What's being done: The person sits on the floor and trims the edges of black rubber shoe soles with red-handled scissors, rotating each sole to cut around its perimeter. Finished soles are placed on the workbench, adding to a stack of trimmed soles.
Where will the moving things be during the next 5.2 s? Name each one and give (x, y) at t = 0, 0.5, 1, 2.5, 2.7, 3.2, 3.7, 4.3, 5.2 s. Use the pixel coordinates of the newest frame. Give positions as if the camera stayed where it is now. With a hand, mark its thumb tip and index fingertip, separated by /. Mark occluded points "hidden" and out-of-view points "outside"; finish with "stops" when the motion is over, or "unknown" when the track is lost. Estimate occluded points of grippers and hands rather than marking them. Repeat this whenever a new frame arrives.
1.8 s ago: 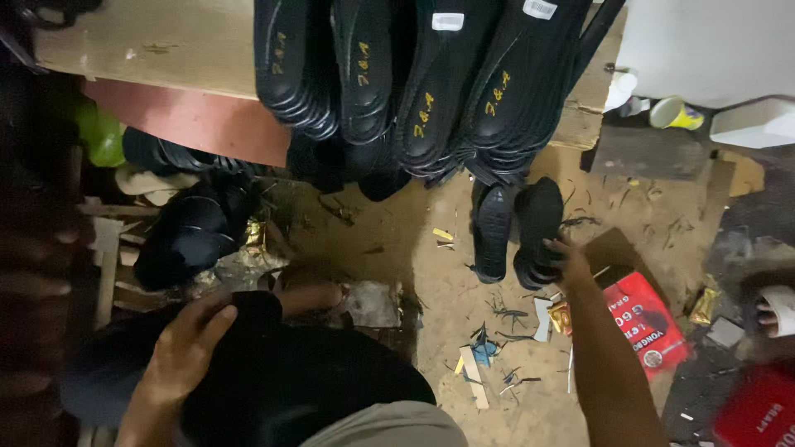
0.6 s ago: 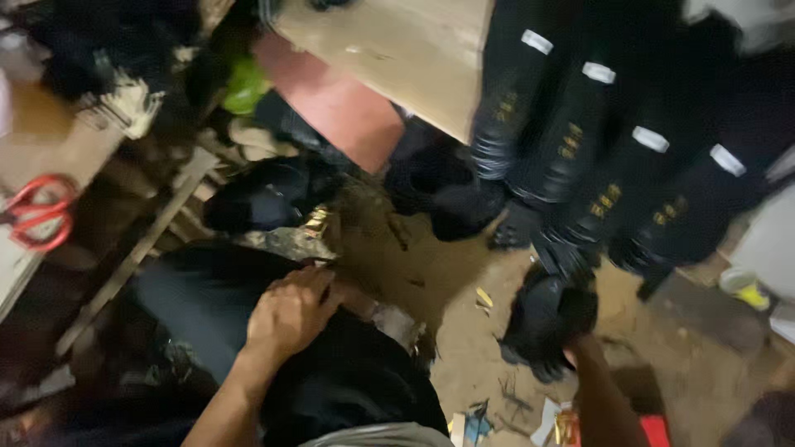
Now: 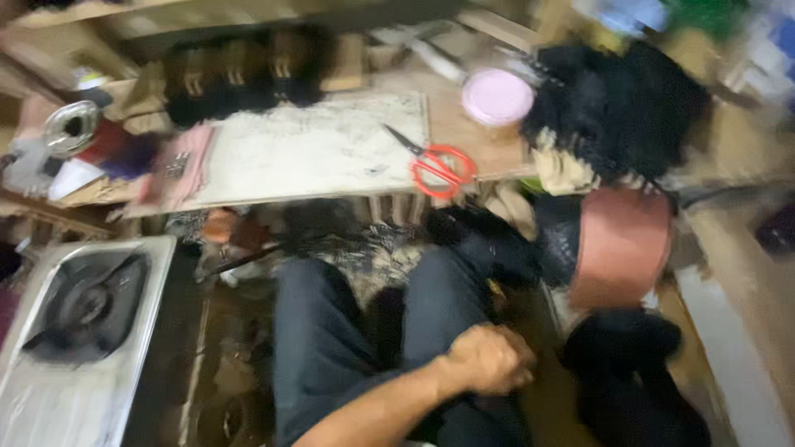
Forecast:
red-handled scissors: (431, 163) (431, 163) (431, 163) (431, 163) (431, 163) (431, 163) (431, 163) (431, 163) (412, 145)
stack of black rubber soles: hidden hidden (224, 379) (229, 338) (225, 331) (194, 322) (167, 247) (150, 66) (154, 114)
left hand: (523, 383)/(524, 365) (304, 286)/(308, 278) (239, 406)/(241, 407) (231, 327)/(232, 340) (229, 323)/(234, 325) (191, 336)/(195, 317) (165, 261)/(173, 236) (156, 78)/(170, 83) (162, 98)/(145, 96)

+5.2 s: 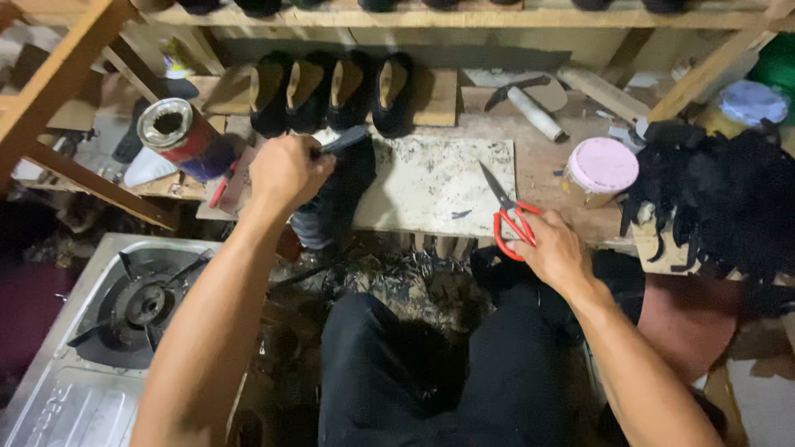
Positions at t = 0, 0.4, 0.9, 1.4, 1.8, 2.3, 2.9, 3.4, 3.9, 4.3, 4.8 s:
red-handled scissors: (512, 216) (513, 253) (484, 392) (471, 412) (469, 418) (484, 418) (470, 417) (467, 426) (465, 426) (462, 419) (469, 423)
black rubber shoe sole: (342, 140) (431, 270) (403, 309) (400, 320) (398, 331) (422, 342) (415, 355) (405, 361) (409, 369) (415, 377) (412, 381)
left hand: (332, 162)/(312, 155) (397, 304)/(414, 281) (411, 327)/(403, 287) (411, 338)/(399, 292) (413, 349)/(400, 305) (430, 362)/(419, 317) (414, 369)/(408, 336) (400, 370)/(401, 340) (397, 370)/(403, 344) (403, 374)/(409, 355) (398, 380)/(407, 370)
right hand: (514, 245)/(521, 215) (516, 286)/(522, 260) (473, 410)/(482, 393) (458, 441)/(471, 393) (455, 446)/(466, 407) (464, 439)/(475, 431) (453, 437)/(478, 389) outside/(468, 405) outside/(465, 404) outside/(462, 397) outside/(468, 399)

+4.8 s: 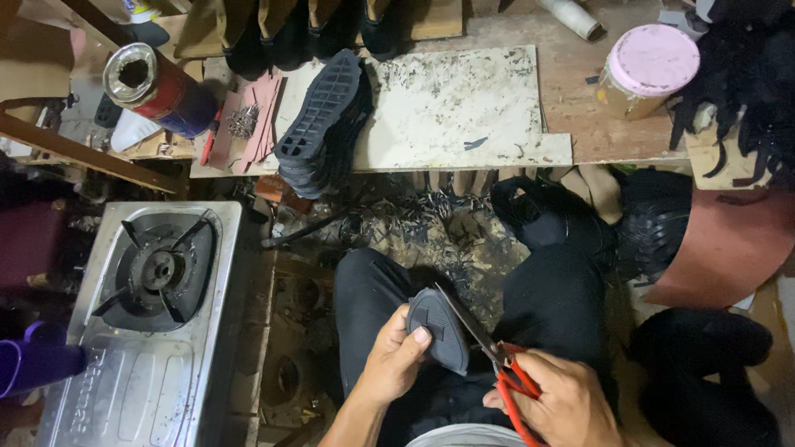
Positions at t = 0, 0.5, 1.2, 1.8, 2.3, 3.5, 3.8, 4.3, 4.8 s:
red-handled scissors: (502, 368) (517, 371) (535, 385) (535, 394) (541, 401) (540, 335) (515, 361) (519, 382) (521, 385)
black rubber shoe sole: (439, 330) (433, 335) (429, 356) (430, 366) (429, 381) (486, 336) (418, 302) (411, 305) (414, 312)
left hand: (424, 331)/(432, 319) (421, 337)/(430, 327) (420, 354)/(428, 349) (419, 367)/(425, 358) (420, 384)/(425, 373) (455, 361)/(480, 356) (422, 314)/(408, 277) (413, 318)/(400, 282) (416, 330)/(406, 288)
right hand: (490, 400)/(500, 346) (508, 415)/(515, 356) (531, 432)/(541, 383) outside/(547, 400) outside/(554, 410) (502, 365)/(506, 344) (495, 386)/(515, 365) (512, 421)/(516, 368) (516, 427)/(516, 370)

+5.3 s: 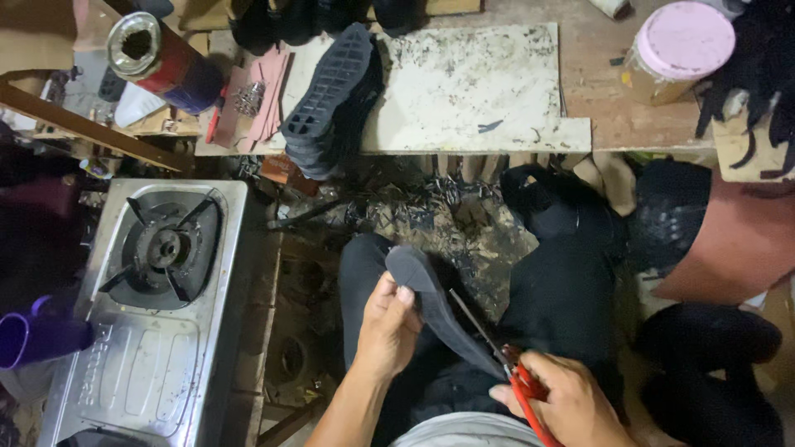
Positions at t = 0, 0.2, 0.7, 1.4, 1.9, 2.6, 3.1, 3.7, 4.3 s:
red-handled scissors: (512, 370) (513, 363) (496, 348) (506, 357) (529, 379) (546, 357) (512, 341) (529, 359) (539, 369)
black rubber shoe sole: (437, 308) (439, 303) (451, 339) (437, 331) (434, 338) (414, 322) (430, 366) (412, 383) (406, 400)
left hand: (408, 293)/(417, 275) (416, 297)/(424, 279) (429, 325)/(439, 306) (422, 329)/(435, 309) (415, 338)/(430, 313) (411, 344)/(421, 272) (403, 305)/(460, 325) (399, 318)/(448, 305) (406, 335)/(449, 371)
right hand: (500, 392)/(523, 376) (504, 395)/(522, 371) (486, 387)/(498, 337) (497, 409)/(509, 342) (529, 422)/(539, 379) (528, 387)/(549, 349) (503, 378)/(527, 327) (524, 397)/(540, 345) (544, 409)/(549, 359)

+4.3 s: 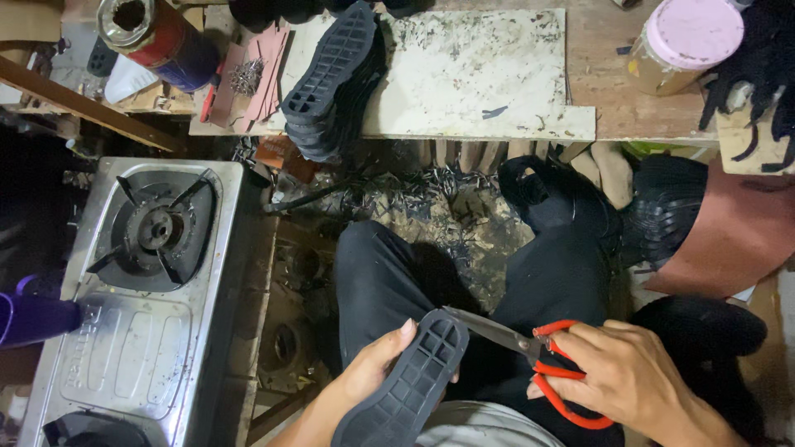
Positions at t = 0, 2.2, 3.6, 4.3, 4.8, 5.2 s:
red-handled scissors: (539, 354) (485, 263) hidden (506, 332) (504, 321) (588, 288)
black rubber shoe sole: (406, 382) (385, 280) (431, 215) (500, 76) (511, 51) (491, 273)
left hand: (408, 319)/(449, 355) (393, 293)/(397, 284) (429, 238)/(413, 183) (504, 135)/(479, 99) (508, 129)/(507, 88) (452, 237)/(450, 211)
right hand: (543, 393)/(549, 344) (459, 322)/(469, 279) unknown

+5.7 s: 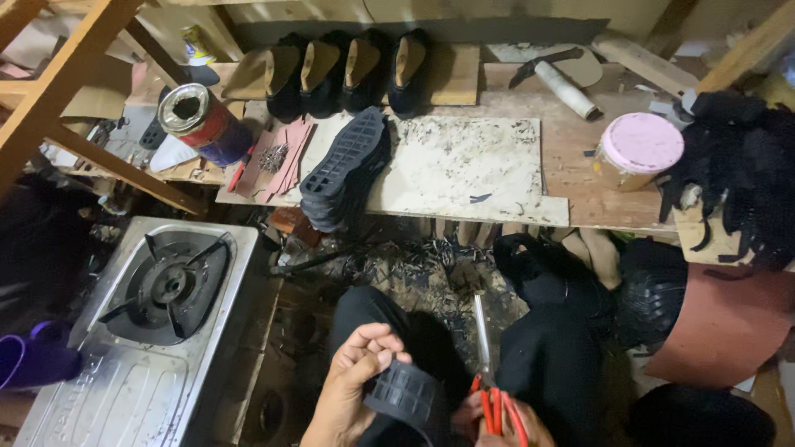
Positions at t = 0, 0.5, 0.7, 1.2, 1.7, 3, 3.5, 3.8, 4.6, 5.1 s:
red-handled scissors: (488, 385) (483, 393) (511, 381) (521, 369) (509, 375) (502, 425) (546, 415) (530, 404) (498, 405) (502, 407)
black rubber shoe sole: (407, 397) (419, 425) (428, 421) (437, 410) (450, 409) (402, 365) (462, 402) (475, 430) (428, 407) (419, 412)
left hand: (384, 354)/(386, 330) (383, 365)/(406, 346) (327, 386)/(413, 352) (342, 410)/(426, 357) (437, 422)/(465, 417) (409, 380)/(411, 365) outside (471, 439)/(469, 418) (427, 382)/(442, 368) (422, 387)/(437, 379)
right hand: (467, 421)/(474, 389) (480, 436)/(474, 402) (490, 426)/(488, 400) (494, 421)/(497, 384) (479, 414)/(489, 388) (482, 442)/(490, 424) (504, 432)/(520, 401) (498, 422)/(507, 395) (490, 436)/(512, 387) (502, 446)/(519, 392)

